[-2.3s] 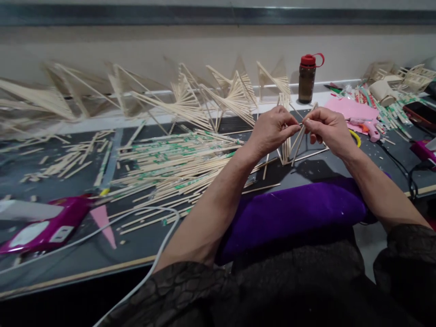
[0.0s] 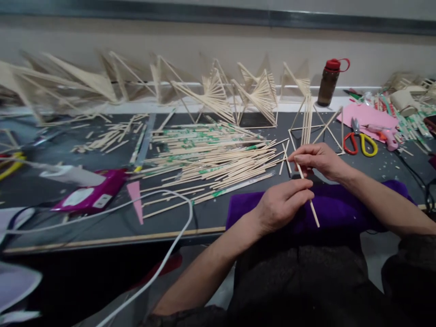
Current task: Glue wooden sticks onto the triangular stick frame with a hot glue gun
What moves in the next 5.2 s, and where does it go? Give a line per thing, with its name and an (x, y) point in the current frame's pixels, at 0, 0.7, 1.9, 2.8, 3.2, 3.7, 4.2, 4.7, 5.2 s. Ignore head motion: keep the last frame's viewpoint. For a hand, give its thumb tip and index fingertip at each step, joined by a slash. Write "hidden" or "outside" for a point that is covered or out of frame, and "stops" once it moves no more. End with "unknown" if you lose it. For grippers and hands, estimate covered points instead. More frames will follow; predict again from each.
wooden stick: (307, 193) (319, 110) (308, 125) (307, 127) stops
left hand: (304, 199)/(312, 198) (305, 136)/(306, 130) (310, 143)/(311, 139) (311, 145)/(309, 141) stops
right hand: (292, 160)/(288, 163) (318, 75)/(321, 79) (306, 102)/(309, 97) (309, 100)/(310, 97) (307, 100)/(308, 98) (305, 106)/(309, 104) (308, 105)/(311, 104) (306, 104)/(308, 106) (306, 104)/(306, 106)

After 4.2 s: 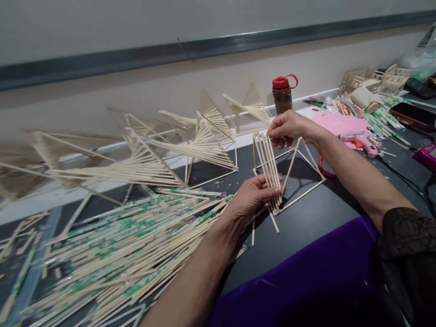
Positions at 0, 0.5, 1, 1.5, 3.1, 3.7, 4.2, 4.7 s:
pink hot glue gun: (362, 140) (362, 140) (362, 140) (362, 140) (362, 140) (362, 140) (365, 127) (371, 68)
wooden stick: (275, 169) (275, 169) (274, 168) (274, 169) (278, 167) (281, 167) stops
right hand: (267, 139)/(270, 138) (265, 139)/(268, 140) (265, 138)/(266, 139) (266, 139)/(268, 141) (276, 135)/(276, 139) (363, 124)/(359, 128) (372, 138)/(374, 139) (359, 98)/(350, 102)

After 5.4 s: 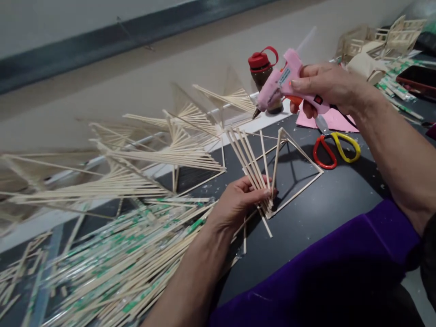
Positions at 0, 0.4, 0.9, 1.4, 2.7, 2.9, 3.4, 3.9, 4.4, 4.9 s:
pink hot glue gun: (283, 81) (275, 93) (275, 92) (275, 93) (274, 92) (280, 79) (282, 86) (286, 65) (364, 90) (366, 110)
right hand: (285, 84)/(288, 100) (279, 98)/(282, 111) (278, 101)/(285, 111) (276, 101)/(285, 113) (276, 102)/(285, 113) (278, 83)/(288, 101) (282, 98)/(292, 107) (288, 70)/(290, 89) (368, 91)/(365, 98) (368, 114)/(368, 117)

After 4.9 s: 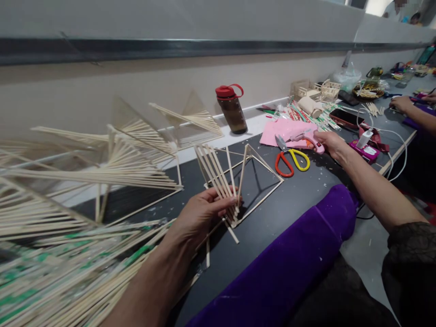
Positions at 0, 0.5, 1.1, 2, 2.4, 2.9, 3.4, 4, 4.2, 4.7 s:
right hand: (310, 138)/(311, 140) (315, 144)/(313, 137) (256, 134)/(254, 134) (221, 148)/(212, 144) (220, 150)/(213, 149) (219, 151)/(212, 152) (219, 151)/(211, 152) (219, 151)/(213, 153) (217, 151)/(211, 152) (215, 151)/(215, 153)

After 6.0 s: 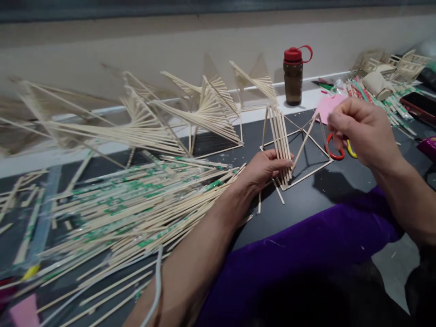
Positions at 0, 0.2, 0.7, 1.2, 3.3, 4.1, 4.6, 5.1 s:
pink hot glue gun: (363, 124) (363, 124) (363, 124) (363, 124) (396, 91) (394, 73) (390, 74) (382, 78)
right hand: (325, 114)/(334, 125) (317, 146)/(332, 161) (298, 172)/(299, 166) (294, 174)/(297, 167) (392, 112)/(389, 110) (394, 115)/(385, 106) (393, 119)/(379, 110) (389, 118)/(379, 110)

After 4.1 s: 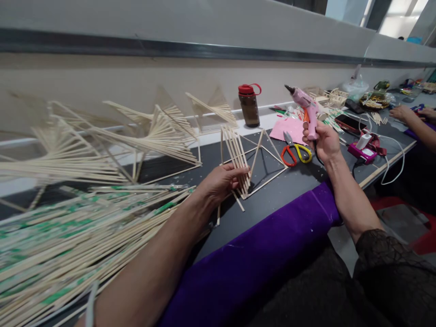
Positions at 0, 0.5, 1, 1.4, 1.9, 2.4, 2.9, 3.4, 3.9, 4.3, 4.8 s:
pink hot glue gun: (307, 104) (304, 104) (300, 106) (306, 142) (291, 160) (289, 176) (285, 185) (283, 187) (281, 187) (279, 190) (279, 192)
right hand: (315, 129)/(309, 123) (314, 131)/(307, 126) (312, 131)/(306, 126) (307, 156)/(304, 155) (295, 174)/(294, 171) (293, 189)/(289, 183) (291, 193)/(278, 183) (289, 197)/(277, 184) (287, 196)/(275, 184) (286, 197)/(270, 187) (287, 199)/(272, 189)

